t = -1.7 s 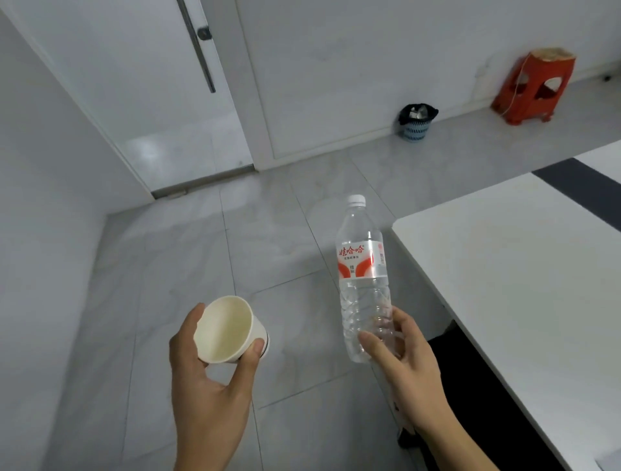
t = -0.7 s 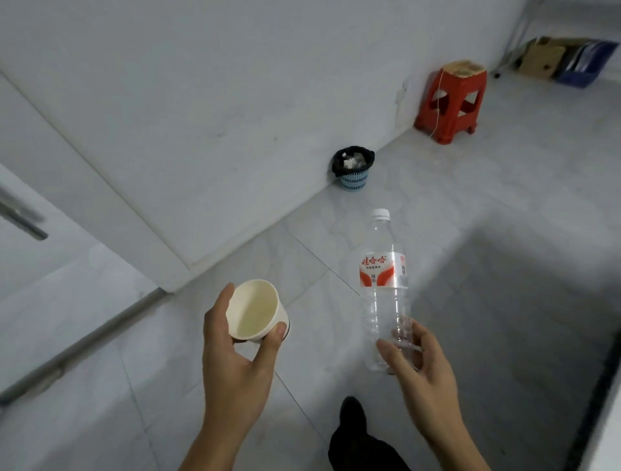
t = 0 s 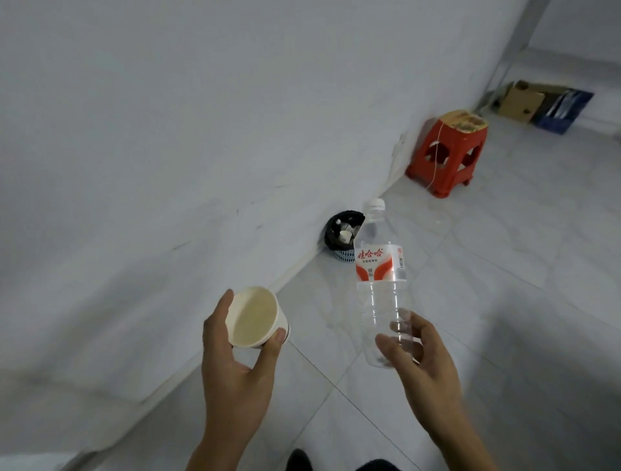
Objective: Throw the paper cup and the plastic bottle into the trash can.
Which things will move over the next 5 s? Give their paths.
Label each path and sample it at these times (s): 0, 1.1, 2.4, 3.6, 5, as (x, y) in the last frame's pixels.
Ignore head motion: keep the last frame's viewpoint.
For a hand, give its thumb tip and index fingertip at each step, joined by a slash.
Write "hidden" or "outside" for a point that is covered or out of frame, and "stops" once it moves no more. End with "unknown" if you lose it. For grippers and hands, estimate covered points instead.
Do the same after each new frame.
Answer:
white paper cup: (256, 319) (345, 129) (351, 215) hidden hidden
clear plastic bottle with red label: (382, 284) (388, 114) (367, 209) hidden hidden
left hand: (281, 338)/(236, 293) (349, 138)/(342, 123) (352, 209)/(347, 210) (553, 90)/(561, 72) outside
right hand: (379, 340)/(396, 313) (382, 130)/(392, 139) (375, 210)/(384, 215) (615, 120)/outside outside

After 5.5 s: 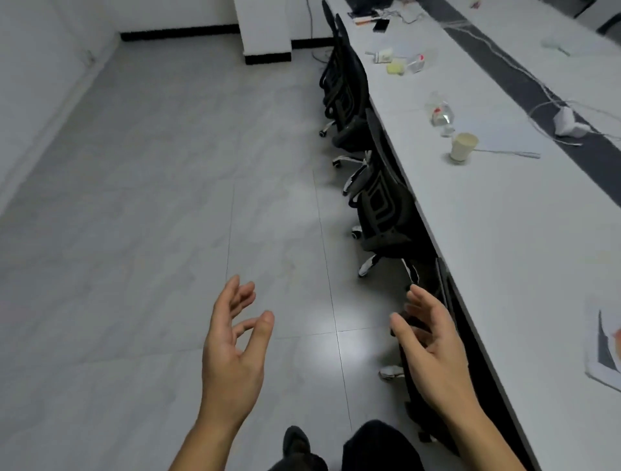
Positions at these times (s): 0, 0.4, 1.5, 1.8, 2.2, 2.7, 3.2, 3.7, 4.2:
white paper cup: (464, 147) (464, 147) (464, 147) (462, 144) (497, 106) (365, 176) (309, 325) outside hidden
clear plastic bottle with red label: (441, 115) (441, 115) (441, 115) (431, 114) (474, 64) (410, 67) (407, 201) outside hidden
left hand: (264, 314)/(237, 276) (351, 171)/(349, 144) (432, 123)/(457, 114) (436, 125)/(447, 119) (482, 61)/(497, 63) (416, 67)/(453, 65) (418, 212)/(460, 209) outside unknown
right hand: (395, 319)/(408, 286) (424, 201)/(442, 189) (453, 128)/(493, 139) (456, 131)/(478, 143) (485, 92)/(514, 101) (366, 155)/(377, 182) (314, 295)/(309, 357) outside unknown

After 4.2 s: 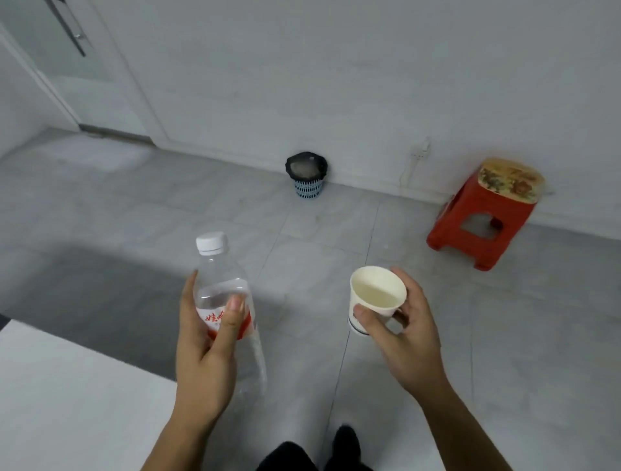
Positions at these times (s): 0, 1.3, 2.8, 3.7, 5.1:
white paper cup: (375, 299) (327, 60) (307, 155) (307, 155) hidden
clear plastic bottle with red label: (230, 313) (289, 34) (303, 150) (300, 102) hidden
left hand: (233, 306)/(205, 266) (289, 36)/(280, 40) (304, 146)/(298, 155) (274, 102)/(269, 104) (502, 337)/(529, 357)
right hand: (359, 315)/(388, 272) (322, 63)/(331, 59) (317, 166)/(322, 167) (310, 102)/(312, 106) (335, 246)/(313, 259)

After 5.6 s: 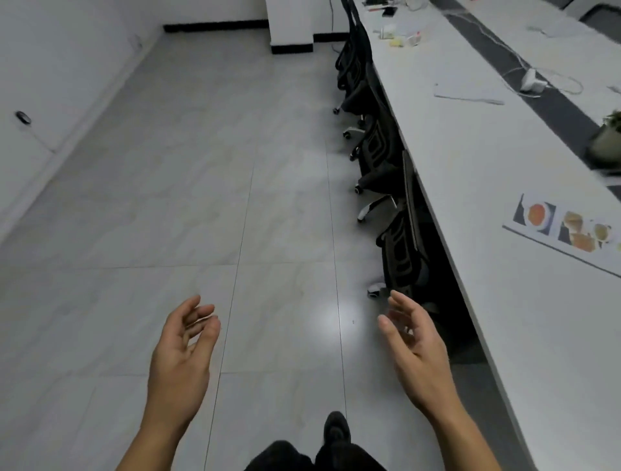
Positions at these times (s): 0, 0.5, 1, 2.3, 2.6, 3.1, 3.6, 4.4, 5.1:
white paper cup: (387, 33) (387, 33) (387, 33) (387, 33) (387, 33) (391, 3) outside (316, 4) (320, 59)
clear plastic bottle with red label: (414, 39) (414, 39) (414, 39) (414, 39) (414, 39) (406, 12) outside (275, 6) (261, 59)
left hand: (213, 320)/(201, 295) (214, 132)/(206, 122) (262, 46)/(259, 38) outside (390, 22)/(392, 22) (391, 2)/outside outside (309, 3)/(318, 1) (311, 55)/(324, 57)
right hand: (384, 320)/(390, 293) (313, 134)/(317, 123) (321, 62)/(327, 58) (391, 8)/(400, 10) (401, 32)/(411, 39) (402, 11)/(406, 11) outside (267, 11)/(262, 10) (249, 66)/(242, 66)

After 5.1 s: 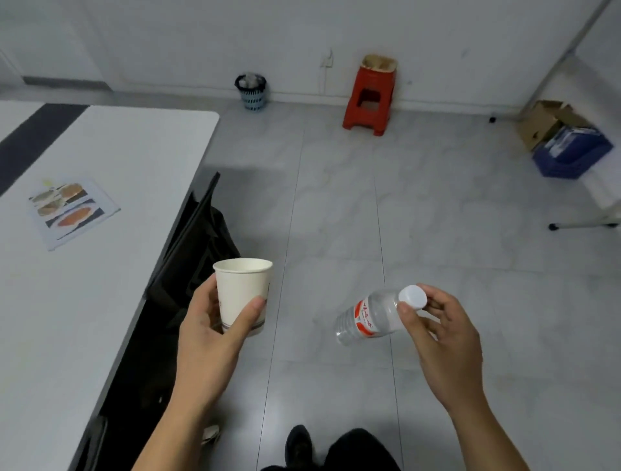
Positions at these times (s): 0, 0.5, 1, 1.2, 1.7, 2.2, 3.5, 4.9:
white paper cup: (243, 294) (312, 112) (285, 48) (284, 15) outside outside (237, 63) (242, 64)
clear plastic bottle with red label: (376, 315) (389, 112) (338, 34) (334, 2) outside outside (253, 47) (248, 67)
left hand: (259, 306)/(236, 271) (322, 121)/(305, 106) (293, 52)/(277, 49) (291, 21)/(278, 15) outside outside (241, 65)/(232, 66) (242, 52)/(237, 56)
right hand: (401, 308)/(412, 291) (400, 126)/(407, 119) (347, 49)/(351, 42) (342, 17)/(345, 13) outside outside (259, 55)/(261, 54) (262, 50)/(262, 54)

